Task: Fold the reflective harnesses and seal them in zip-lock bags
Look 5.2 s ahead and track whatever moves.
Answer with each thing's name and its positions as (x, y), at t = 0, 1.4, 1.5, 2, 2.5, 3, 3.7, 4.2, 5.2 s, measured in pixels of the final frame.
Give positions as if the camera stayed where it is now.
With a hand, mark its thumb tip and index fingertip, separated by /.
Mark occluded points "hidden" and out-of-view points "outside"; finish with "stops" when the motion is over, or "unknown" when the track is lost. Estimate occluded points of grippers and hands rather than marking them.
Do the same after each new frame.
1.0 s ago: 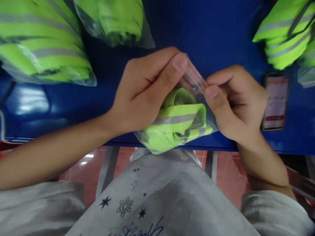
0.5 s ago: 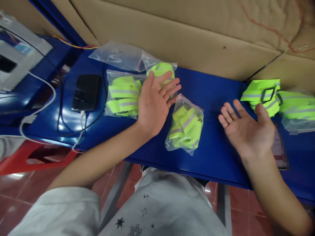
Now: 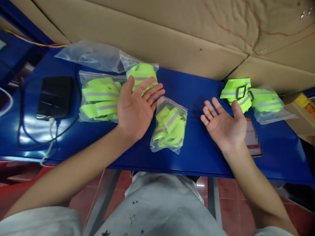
yellow reflective harness with black buckle: (237, 94) (237, 94) (237, 94) (237, 94) (201, 100) (183, 117) (191, 115) (189, 115) (173, 113)
left hand: (131, 76)/(156, 79) (181, 109)/(199, 90) (185, 123)/(200, 113) (183, 131)/(194, 128) (183, 126)/(193, 110) (179, 129)/(185, 105) (189, 116)/(180, 98) (187, 117)/(179, 101) (172, 90)/(172, 90)
right hand: (236, 98)/(214, 99) (214, 103)/(206, 111) (216, 102)/(207, 111) (217, 91)/(242, 74) (190, 107)/(191, 97) (185, 139)/(187, 106) (210, 104)/(207, 102) (221, 123)/(241, 106) (215, 113)/(214, 101)

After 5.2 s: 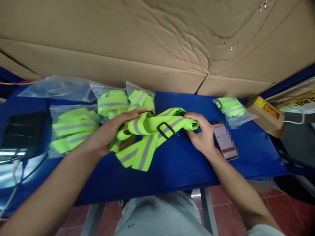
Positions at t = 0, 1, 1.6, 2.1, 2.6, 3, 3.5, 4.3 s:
yellow reflective harness with black buckle: (150, 133) (164, 159) (141, 146) (139, 148) (138, 150) (143, 163) (144, 164) (148, 162)
left hand: (142, 115)/(146, 112) (150, 169)/(159, 156) (143, 169)/(142, 149) (154, 165)/(146, 144) (143, 173)/(147, 156) (167, 133)/(179, 120) (166, 131)/(171, 120) (163, 129)/(165, 121)
right hand: (188, 126)/(185, 117) (181, 129)/(179, 117) (200, 124)/(198, 109) (170, 138)/(171, 126) (182, 137)/(186, 120) (175, 128)/(174, 107) (171, 126)/(168, 120) (169, 130)/(164, 122)

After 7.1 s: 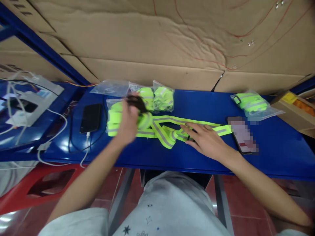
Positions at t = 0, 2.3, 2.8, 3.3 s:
yellow reflective harness with black buckle: (165, 129) hidden (170, 143) (171, 136)

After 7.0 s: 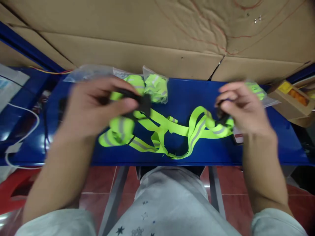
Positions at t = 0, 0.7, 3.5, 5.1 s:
yellow reflective harness with black buckle: (165, 130) (165, 135) (188, 129) (175, 134)
left hand: (156, 108)/(152, 101) (184, 116)/(181, 114) (200, 134)/(203, 122) (179, 107)/(190, 121)
right hand: (222, 105)/(221, 93) (194, 110)/(186, 105) (204, 88)/(208, 100) (192, 123)/(189, 132)

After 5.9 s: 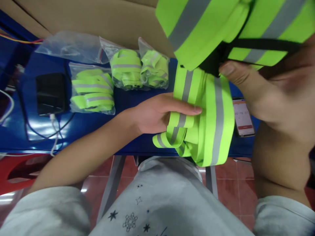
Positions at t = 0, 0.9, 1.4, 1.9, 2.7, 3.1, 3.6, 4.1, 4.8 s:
yellow reflective harness with black buckle: (207, 88) (183, 108) (179, 108) (180, 113) (152, 76) (153, 74) (161, 83) (177, 105) (168, 81)
left hand: (204, 109)/(212, 111) (184, 91)/(193, 101) (175, 79)/(190, 94) (182, 89)/(187, 95) (151, 61)/(158, 59) (148, 58)/(156, 47) (167, 80)/(172, 65) (185, 117)/(185, 102) (179, 108)/(183, 101)

